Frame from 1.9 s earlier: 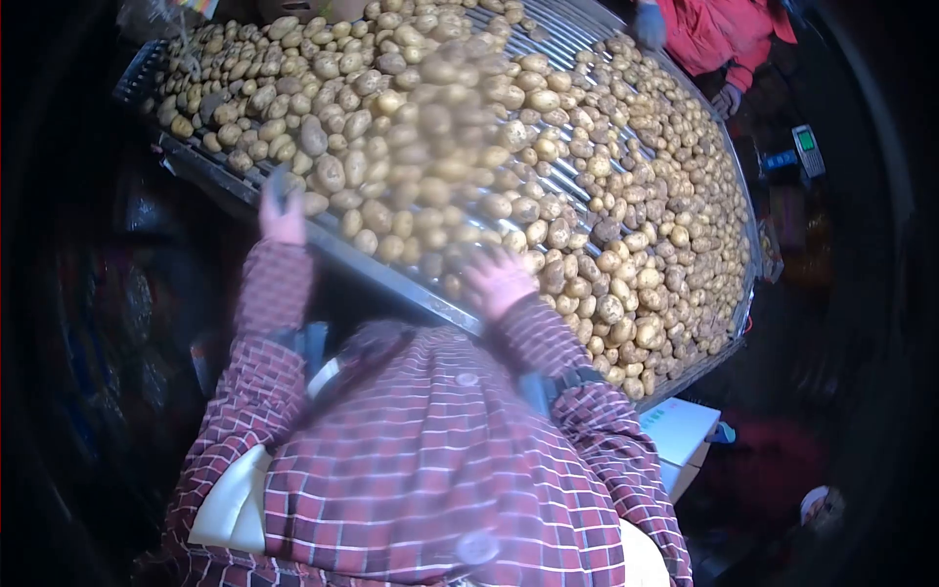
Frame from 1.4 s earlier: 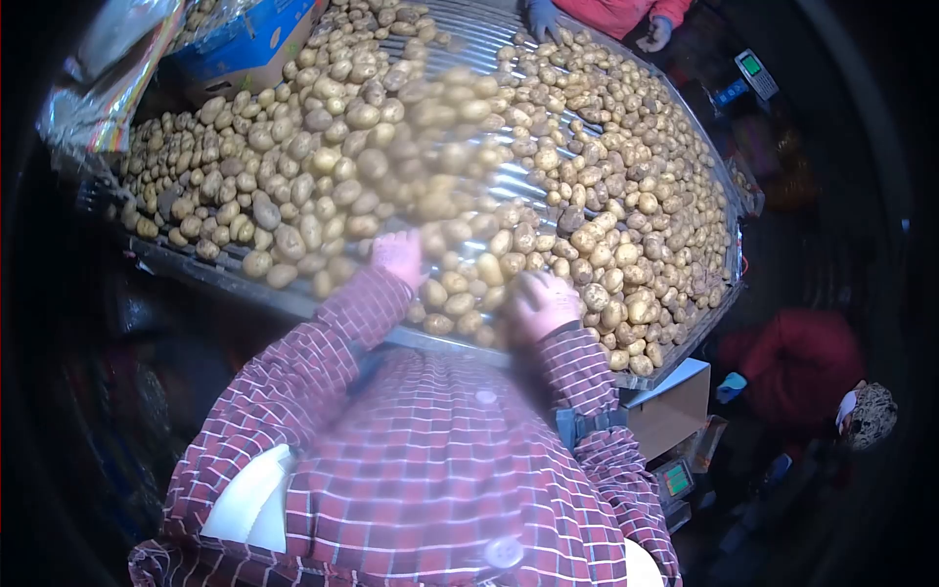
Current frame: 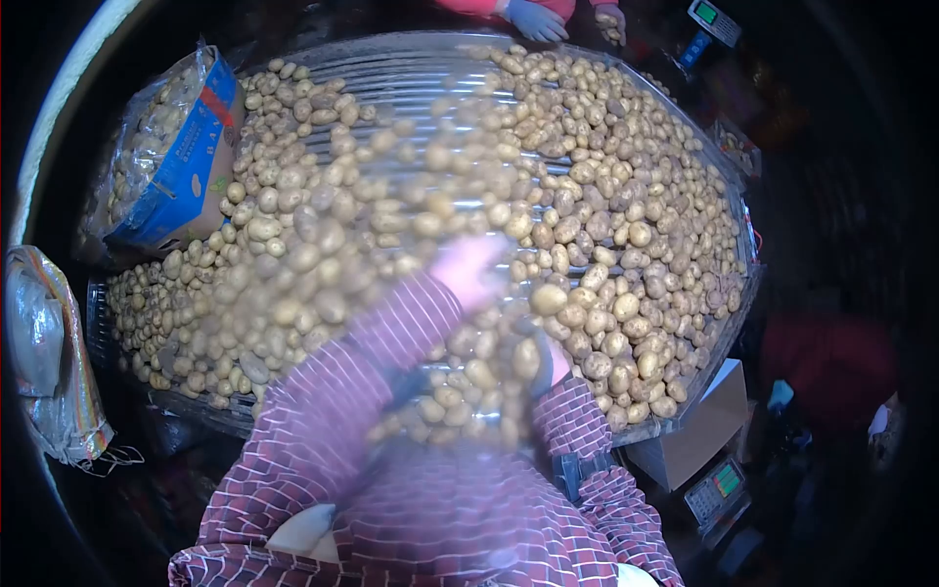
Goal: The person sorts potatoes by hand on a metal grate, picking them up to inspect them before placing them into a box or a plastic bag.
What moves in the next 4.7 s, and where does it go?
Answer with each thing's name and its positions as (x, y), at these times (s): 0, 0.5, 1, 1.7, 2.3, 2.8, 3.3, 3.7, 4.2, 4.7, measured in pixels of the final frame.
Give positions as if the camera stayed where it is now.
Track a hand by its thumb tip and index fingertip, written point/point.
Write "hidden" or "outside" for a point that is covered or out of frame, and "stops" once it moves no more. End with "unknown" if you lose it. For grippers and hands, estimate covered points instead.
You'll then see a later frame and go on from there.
large yellow potato: hidden hidden hidden hidden (541, 357) (534, 382) (548, 406) (578, 468) (594, 501) hidden
tan potato: (527, 357) (519, 358) (517, 365) (532, 379) (546, 392) (532, 420) (551, 440) (567, 489) (575, 517) hidden
round brown potato: hidden hidden hidden hidden hidden (351, 229) (485, 371) hidden hidden hidden
left hand: (504, 277)/(505, 248) (455, 216)/(432, 188) (477, 352)/(491, 311) (392, 332)/(382, 297) (328, 257)/(318, 228) (353, 241)/(349, 206) (455, 361)/(498, 361) (552, 470)/(595, 440) (524, 412)/(548, 383) (535, 369)/(553, 342)
right hand: (512, 348)/(512, 329) (520, 339)/(504, 325) (514, 347)/(510, 333) (505, 292)/(510, 261) (554, 373)/(545, 331) (540, 404)/(541, 355) (536, 444)/(552, 380) (548, 435)/(552, 404) (594, 502)/(601, 500) (572, 401)/(590, 370)

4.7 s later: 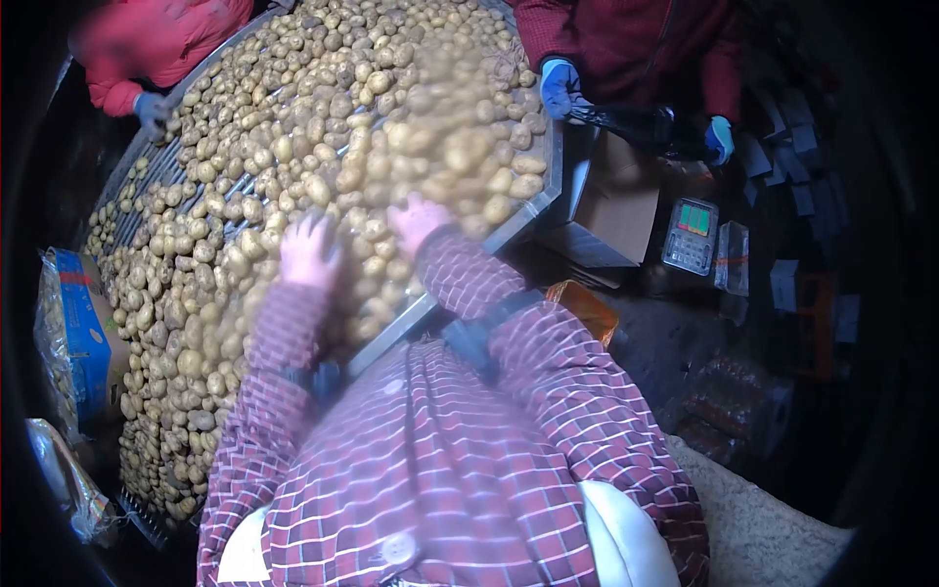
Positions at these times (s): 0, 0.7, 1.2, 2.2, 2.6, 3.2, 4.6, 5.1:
left hand: (339, 244)/(329, 212) (347, 254)/(359, 231) (348, 271)/(352, 264) (262, 290)/(247, 277) (231, 360)/(223, 350) (346, 548)/(343, 547) (216, 320)/(196, 311) (270, 313)/(244, 295)
right hand: (401, 245)/(397, 208) (475, 224)/(476, 198) (555, 317)/(559, 305) (301, 242)/(276, 239) (323, 183)/(315, 176) (290, 300)/(265, 279) (328, 247)/(308, 202) (256, 314)/(250, 298)

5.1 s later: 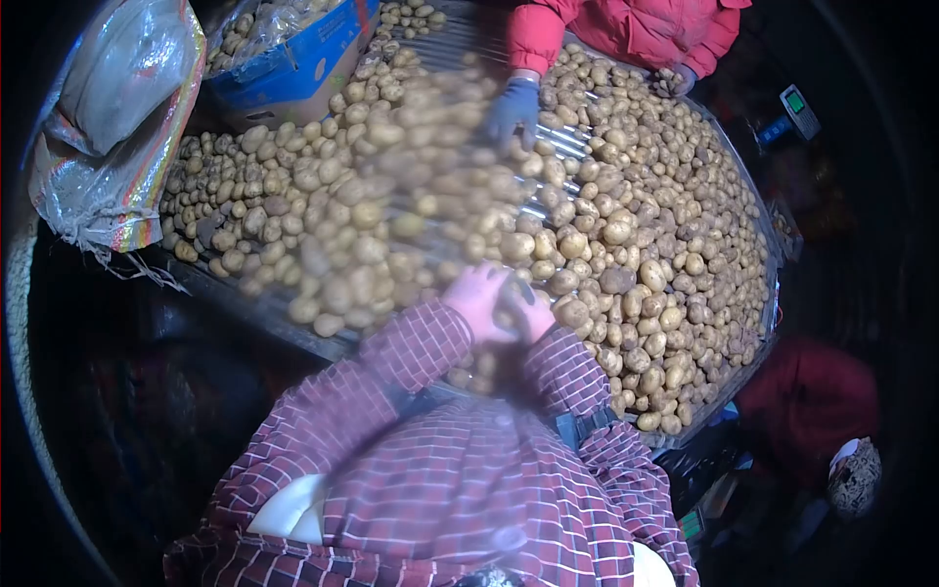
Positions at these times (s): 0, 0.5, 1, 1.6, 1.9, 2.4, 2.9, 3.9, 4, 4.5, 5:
handful of tan potatoes: hidden hidden hidden hidden hidden hidden hidden hidden hidden (479, 254) (610, 306)
left hand: (513, 321)/(510, 279) (421, 231)/(413, 204) (220, 362)/(230, 349) (254, 351)/(243, 343) (408, 282)/(420, 254) (403, 276)/(401, 236) (398, 346)/(407, 321) (410, 350)/(409, 324) (389, 352)/(386, 328) (373, 293)/(379, 275) (381, 314)/(382, 271)
right hand: (500, 303)/(501, 280) (533, 295)/(550, 285) (534, 299)/(544, 286) (531, 301)/(546, 283) (530, 310)/(541, 288) (443, 230)/(446, 226) (414, 268)/(413, 256) (414, 276)/(406, 257) (426, 282)/(416, 265) (483, 263)/(464, 236) (619, 288)/(614, 283)

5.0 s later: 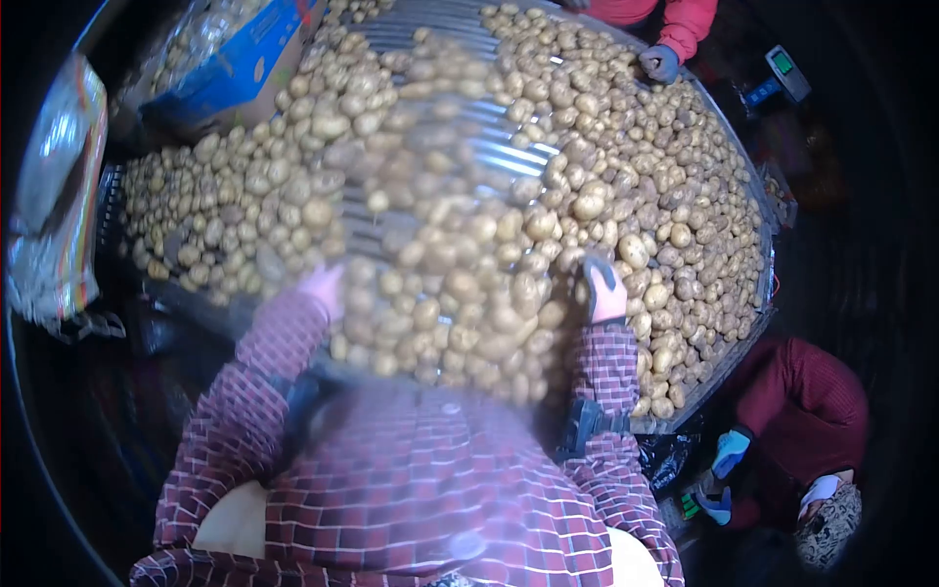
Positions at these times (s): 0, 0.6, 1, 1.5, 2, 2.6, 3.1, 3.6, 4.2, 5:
handful of yellow potatoes: hidden hidden hidden hidden hidden (287, 428) (313, 526) (262, 506) hidden hidden
handful of tan potatoes: (578, 288) hidden hidden hidden hidden (394, 336) hidden hidden hidden hidden
left hand: (340, 311)/(338, 267) (356, 306)/(342, 276) (359, 305)/(342, 279) (353, 309)/(340, 284) (370, 297)/(353, 268) (270, 413)/(267, 394) (308, 536)/(305, 524) (270, 512)/(259, 508) (278, 294)/(248, 269) (337, 248)/(329, 214)
right hand: (587, 267)/(582, 262) (584, 276)/(583, 272) (593, 250)/(591, 240) (552, 88)/(551, 75) (581, 128)/(588, 99) (371, 316)/(358, 276) (275, 459)/(265, 455) (268, 389)/(273, 385) (470, 388)/(460, 352) (498, 299)/(473, 294)

